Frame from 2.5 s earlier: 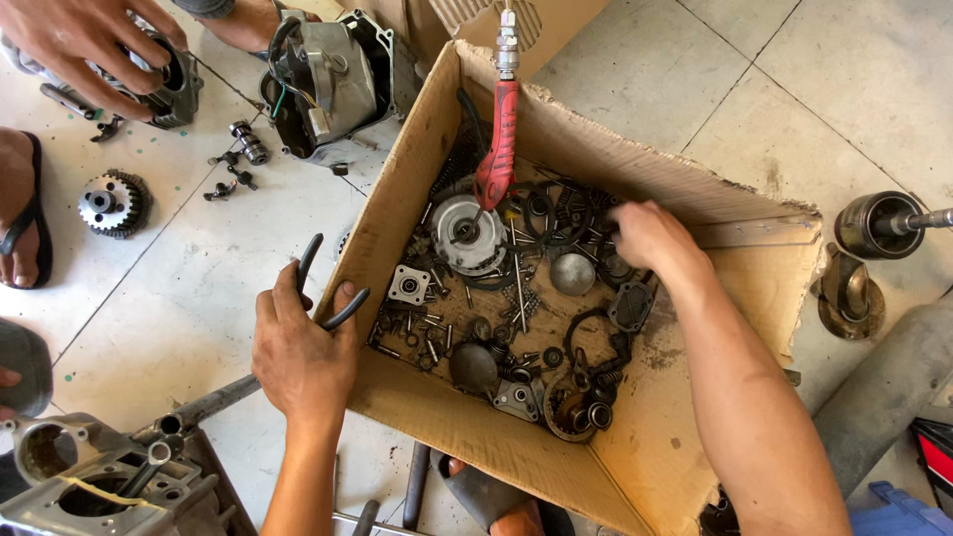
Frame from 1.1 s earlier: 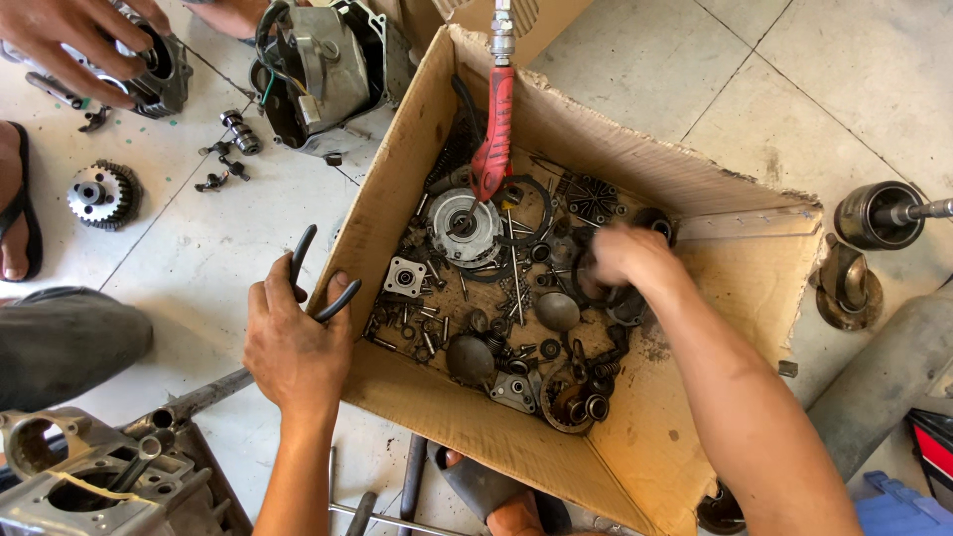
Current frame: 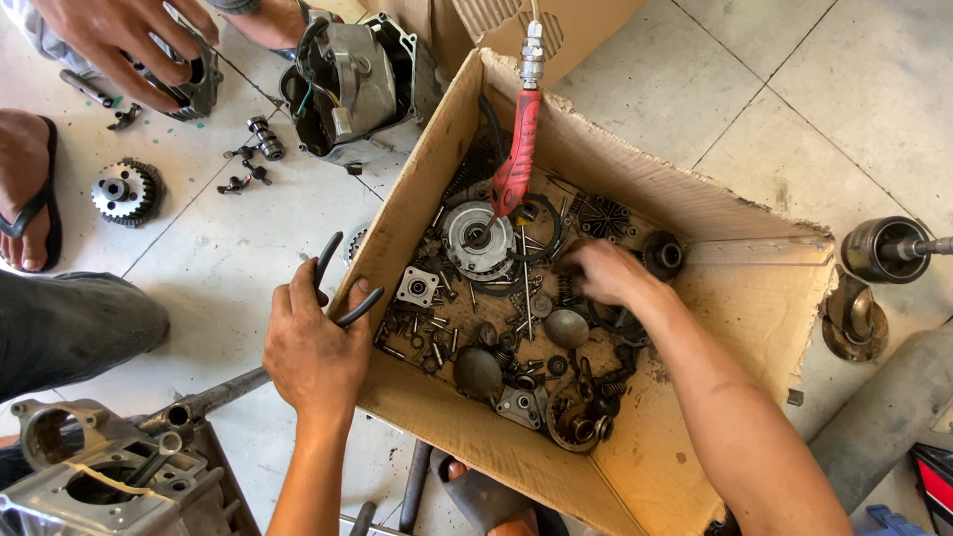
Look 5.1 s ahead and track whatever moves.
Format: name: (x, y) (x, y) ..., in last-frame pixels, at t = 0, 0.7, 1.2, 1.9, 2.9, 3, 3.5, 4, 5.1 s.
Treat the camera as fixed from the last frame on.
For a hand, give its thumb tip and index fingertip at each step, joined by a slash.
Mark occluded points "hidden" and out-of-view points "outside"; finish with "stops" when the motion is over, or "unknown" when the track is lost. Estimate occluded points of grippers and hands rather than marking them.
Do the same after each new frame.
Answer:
round silver clutch plate: (478, 238) (478, 238) (478, 238) (478, 238) (478, 238) (476, 234) (529, 254) hidden (638, 272)
dark gear with hub: (664, 255) (656, 247) (632, 255) (652, 253) (631, 296) (631, 296) (631, 296) hidden hidden
left hand: (362, 288)/(314, 272) (361, 290)/(315, 272) (362, 291)/(317, 271) (360, 286)/(317, 268) (362, 291)/(314, 269) (366, 291)/(320, 271) (370, 288)/(329, 270) (433, 295)/(420, 280) (489, 307)/(480, 297)
right hand: (577, 294)/(561, 280) (663, 276)/(665, 258) (627, 290)/(627, 278) (654, 280)/(655, 255) (514, 298)/(497, 288) (492, 285)/(474, 268) (542, 293)/(525, 284) (580, 272)/(578, 275) (529, 257)/(529, 258)

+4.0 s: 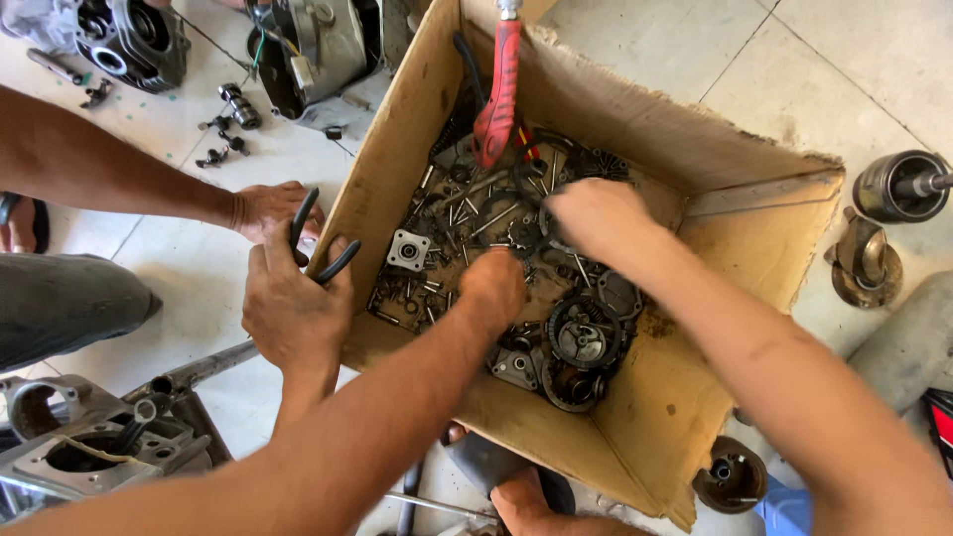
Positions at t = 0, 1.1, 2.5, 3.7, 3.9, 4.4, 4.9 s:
black and yellow snap-ring pliers: (310, 256) (299, 266) (312, 266) (334, 420) (385, 520) outside outside
small metal dowel pin: hidden hidden hidden (473, 213) (442, 209) (315, 274) (237, 340)
cardboard box of engine parts: (558, 261) (558, 259) (562, 260) (552, 287) stops
left hand: (416, 256)/(400, 242) (478, 268)/(469, 260) (482, 311)/(477, 317) (375, 419)/(368, 427) outside/(379, 517) outside outside
right hand: (570, 227)/(569, 230) (518, 215)/(518, 217) (500, 215)/(501, 221) (487, 240)/(476, 201) (463, 246)/(451, 202) (339, 306)/(336, 262) (273, 360)/(263, 344)

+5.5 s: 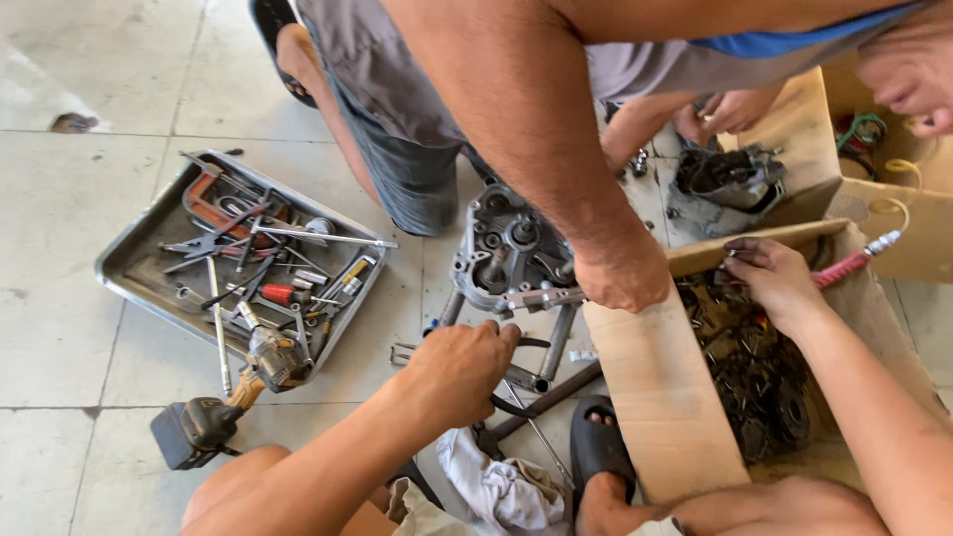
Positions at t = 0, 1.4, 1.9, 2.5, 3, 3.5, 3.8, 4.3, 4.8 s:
black and yellow snap-ring pliers: (511, 380) (515, 367) (327, 231) (110, 320) (181, 311) (317, 279) (365, 270) stops
small metal dowel pin: (730, 253) hidden hidden (168, 303) (152, 331) (445, 292) (673, 302) (663, 227) (650, 225)
left hand: (483, 406)/(502, 351) (504, 405)/(503, 337) (351, 263)/(331, 256) (130, 329)/(138, 328) (186, 337)/(191, 322) (313, 300)/(317, 290) (360, 285)/(359, 278) (368, 283)/(376, 268) (361, 288)/(361, 284)
right hand: (725, 266)/(725, 252) (653, 326)/(649, 325) unknown

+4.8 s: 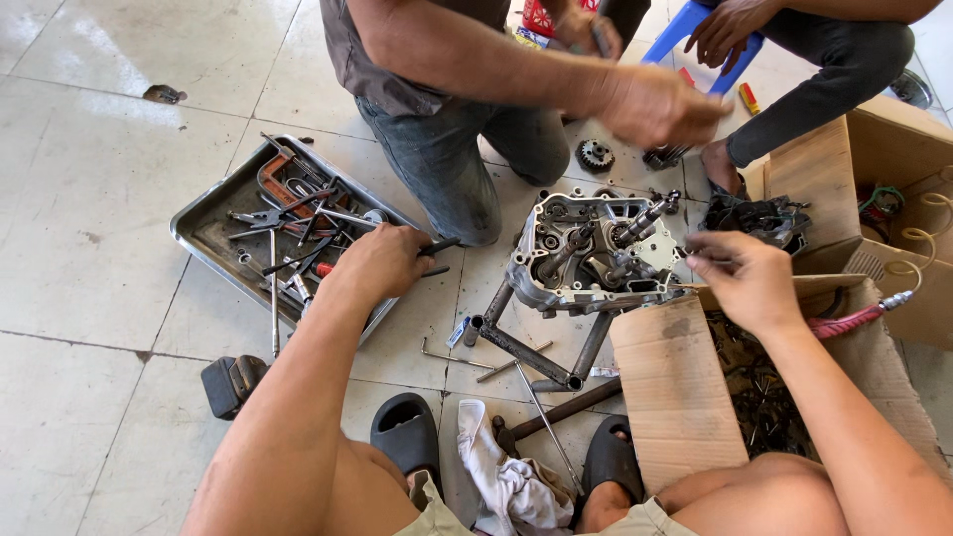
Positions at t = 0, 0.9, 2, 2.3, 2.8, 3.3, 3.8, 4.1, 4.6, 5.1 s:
black and yellow snap-ring pliers: (432, 256) (434, 256) (462, 254) (461, 253) (462, 255) (462, 254) (463, 248) (475, 231) (539, 169) (692, 257)
small metal dowel pin: (689, 252) (669, 279) hidden hidden hidden hidden hidden hidden hidden hidden
cardboard box of engine parts: (767, 390) (767, 390) (767, 390) (767, 390) (767, 390) (767, 390) (767, 390) (804, 386) (766, 365) (766, 365)
left hand: (431, 267)/(427, 265) (437, 266)/(438, 261) (460, 264)/(460, 262) (458, 265)/(460, 262) (461, 267)/(461, 265) (460, 260)/(459, 257) (465, 255)/(460, 253) (478, 243)/(471, 231) (534, 183)/(536, 153) (686, 257)/(676, 245)
right hand: (689, 272)/(688, 247) (668, 277)/(667, 272) (666, 278)/(671, 260) (666, 279)/(674, 258) (663, 280)/(673, 257) (658, 280)/(665, 257) (667, 280)/(664, 279) (741, 286)/(731, 282) (775, 317)/(761, 305) (755, 201)/(692, 161)

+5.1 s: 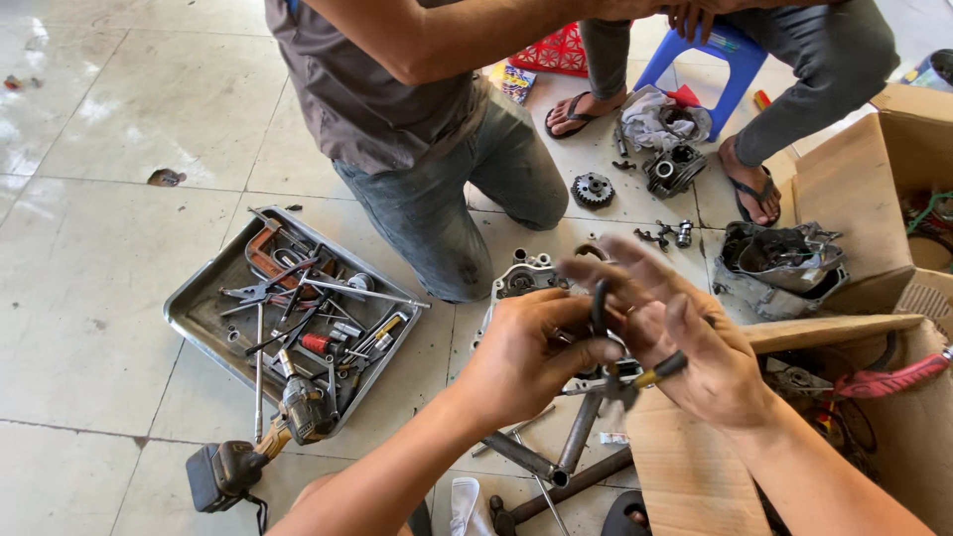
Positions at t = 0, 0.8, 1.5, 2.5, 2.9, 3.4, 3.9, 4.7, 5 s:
black and yellow snap-ring pliers: (621, 365) (578, 330) (525, 315) (512, 326) (509, 323) (526, 327) (552, 315) (588, 342) (546, 327)
left hand: (621, 358)/(615, 337) (509, 373)/(508, 355) (496, 372)/(502, 352) (493, 366)/(504, 359) (492, 369)/(498, 359) (491, 358)/(504, 352) (494, 369)/(502, 356) (504, 370)/(493, 347) (502, 374)/(493, 349)
right hand: (673, 308)/(606, 249) (660, 283)/(601, 253) (560, 306)/(543, 246) (530, 343)/(527, 280) (524, 346)/(521, 260) (548, 330)/(542, 257) (588, 305)/(585, 237) (631, 335)/(622, 269) (579, 316)/(568, 252)

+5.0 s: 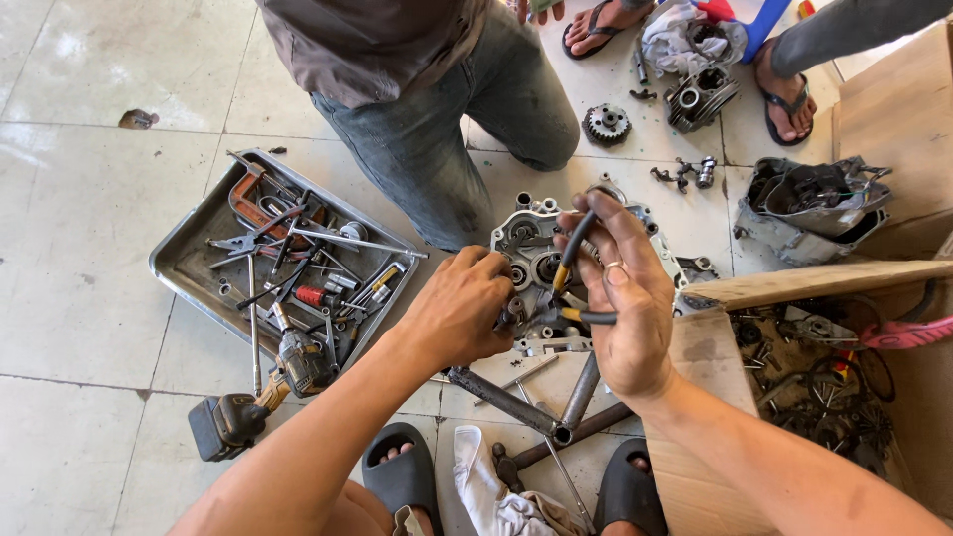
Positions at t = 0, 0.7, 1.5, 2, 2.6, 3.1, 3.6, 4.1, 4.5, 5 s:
black and yellow snap-ring pliers: (563, 298) (541, 294) (553, 293) (545, 297) (589, 309) (513, 382) (482, 411) (465, 427) stops
red-handled pliers: (246, 246) (246, 246) (246, 246) (246, 246) (246, 246) (246, 246) (246, 246) (246, 246) (256, 254) (177, 282)
small metal circlip: hidden hidden hidden hidden hidden (376, 261) (310, 383) (308, 402) (267, 406) (252, 405)
left hand: (511, 340)/(500, 312) (512, 338)/(502, 315) (519, 335)/(504, 313) (520, 336)/(504, 309) (529, 338)/(520, 317) (388, 292)/(387, 248) (316, 399)/(316, 386) (306, 411)/(316, 400) (271, 407)/(271, 412) (255, 412)/(255, 404)
right hand: (604, 286)/(592, 207) (572, 295)/(565, 206) (581, 292)/(557, 234) (575, 294)/(552, 237) (648, 328)/(634, 217) (484, 514)/(488, 500) (427, 450)/(438, 416) (277, 276)/(275, 259) (291, 272)/(308, 272) (202, 310)/(218, 322)

